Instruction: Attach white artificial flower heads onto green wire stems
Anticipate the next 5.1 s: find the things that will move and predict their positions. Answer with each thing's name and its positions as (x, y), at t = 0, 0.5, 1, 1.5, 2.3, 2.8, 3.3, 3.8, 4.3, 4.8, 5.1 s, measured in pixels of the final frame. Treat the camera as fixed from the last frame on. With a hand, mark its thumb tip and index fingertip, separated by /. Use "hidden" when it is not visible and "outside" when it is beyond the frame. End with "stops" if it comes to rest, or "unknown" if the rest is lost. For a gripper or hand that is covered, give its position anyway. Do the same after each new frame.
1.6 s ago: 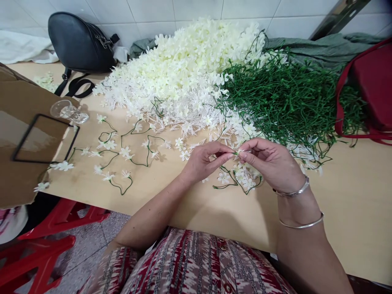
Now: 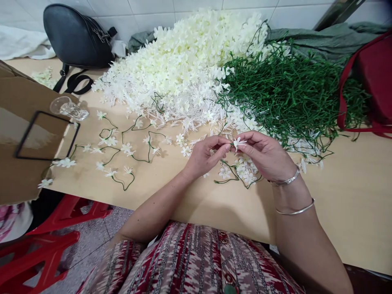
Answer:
branched green wire stem: (233, 168) (232, 169) (232, 169) (231, 167) (226, 164) stops
white flower head: (238, 144) (238, 144) (234, 145) (233, 139) (205, 172) (203, 189) stops
white flower head: hidden hidden hidden hidden hidden hidden (221, 150) (212, 131) (216, 133) (227, 142) (217, 133)
left hand: (233, 146)/(232, 147) (237, 149)/(232, 151) (235, 149)/(231, 151) (232, 143)/(228, 145) (200, 123)/(198, 117) (206, 130)/(206, 112) (221, 149)/(222, 147) (218, 132)/(211, 131) (221, 130)/(212, 137) (232, 140)/(222, 142) (221, 132)/(212, 136)
right hand: (236, 145)/(234, 141) (233, 147)/(236, 145) (229, 147)/(234, 147) (232, 141)/(234, 139) (234, 140)/(234, 143) (232, 141)/(230, 141) (230, 139)/(228, 139) (243, 132)/(245, 131) (226, 142)/(232, 134) (224, 141)/(227, 136) (239, 134)/(242, 131)

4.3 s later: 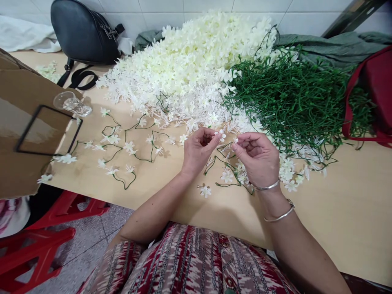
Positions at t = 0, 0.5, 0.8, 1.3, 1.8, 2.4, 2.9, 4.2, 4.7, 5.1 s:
white flower head: (221, 136) (231, 145) (222, 135) (229, 142) (230, 142) (231, 142) (233, 142) (234, 147) (247, 141) (244, 142)
left hand: (227, 133)/(217, 139) (238, 144)/(226, 144) (226, 134)/(216, 138) (237, 141)/(227, 143) (237, 139)/(227, 144) (237, 141)/(229, 143) (238, 144)/(231, 144) (236, 142)/(234, 142) (234, 137)/(231, 140) (236, 141)/(234, 143)
right hand: (231, 144)/(237, 137) (229, 144)/(232, 139) (245, 138)/(247, 135) (233, 141)/(231, 143) (234, 142)/(233, 145) (234, 142)/(233, 145) (232, 143)/(234, 145) (232, 145)/(232, 145) (243, 142)/(244, 139) (238, 143)/(238, 141)

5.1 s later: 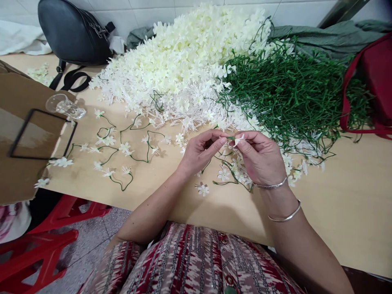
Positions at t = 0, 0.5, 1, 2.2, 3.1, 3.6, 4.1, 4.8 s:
white flower head: (239, 140) (236, 143) (234, 145) (239, 150) (197, 172) stops
left hand: (231, 139)/(230, 141) (232, 144)/(230, 146) (232, 145)/(228, 149) (236, 150)/(232, 154) (203, 128)/(208, 118) (171, 132)/(174, 119) (209, 128)/(215, 117) (203, 102)/(203, 100)
right hand: (233, 141)/(234, 139) (232, 144)/(233, 142) (229, 146)/(233, 145) (235, 150)/(237, 147) (243, 145)/(250, 135) unknown

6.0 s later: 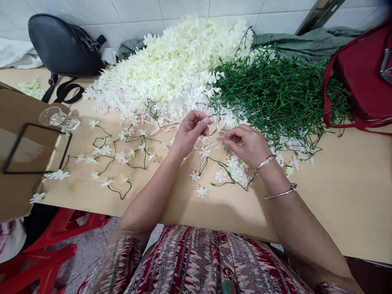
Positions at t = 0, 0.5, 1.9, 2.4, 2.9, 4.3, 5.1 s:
white flower head: hidden hidden hidden hidden hidden (230, 124) (242, 124)
left hand: (213, 118)/(207, 122) (225, 126)/(218, 130) (228, 128)/(222, 132) (230, 142)/(217, 146) (235, 145)/(233, 142) (228, 132)/(226, 123) (215, 151)/(222, 148)
right hand: (223, 140)/(224, 141) (236, 127)/(232, 127) (228, 129)/(228, 131) (250, 117)/(251, 116) (248, 118)/(249, 118) (225, 131)/(228, 121) (239, 123)/(243, 124)

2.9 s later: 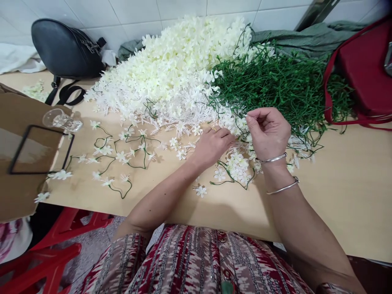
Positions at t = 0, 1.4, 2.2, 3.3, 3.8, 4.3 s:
white flower head: hidden (229, 123) (241, 123) (238, 124) (233, 128) (231, 131)
left hand: (235, 143)/(233, 141) (226, 131)/(224, 122) (215, 150)/(221, 147) (221, 127)/(227, 124) (225, 131)/(228, 128) (228, 133)/(228, 132)
right hand: (247, 117)/(247, 116) (224, 130)/(226, 120) (237, 121)/(242, 122) (234, 126)/(236, 125) (229, 130)/(233, 130) (228, 133)/(230, 133)

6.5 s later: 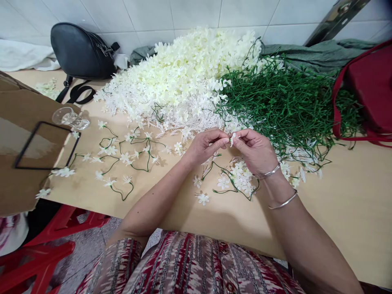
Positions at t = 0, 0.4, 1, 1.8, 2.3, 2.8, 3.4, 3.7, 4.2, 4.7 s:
white flower head: (233, 139) (232, 137) (206, 159) (207, 161) hidden hidden hidden hidden hidden hidden
white flower head: hidden hidden hidden (237, 132) (235, 134) (227, 137) (231, 134) (231, 134) (236, 132) (230, 132)
left hand: (234, 143)/(228, 147) (234, 139)/(226, 145) (217, 128)/(222, 119) (201, 159)/(204, 159) (227, 134)/(219, 137) (230, 136)/(229, 138) (231, 137)/(229, 138) (230, 135)/(230, 138) (232, 137)/(233, 134) (232, 133)/(231, 131)
right hand: (227, 139)/(231, 140) (227, 138)/(231, 139) (227, 148)/(224, 152) (238, 135)/(240, 131) (234, 134)/(240, 130) (229, 139)/(228, 142) (228, 138)/(234, 130) (230, 138)/(234, 131) (234, 136)/(235, 127) (234, 133)/(233, 139)

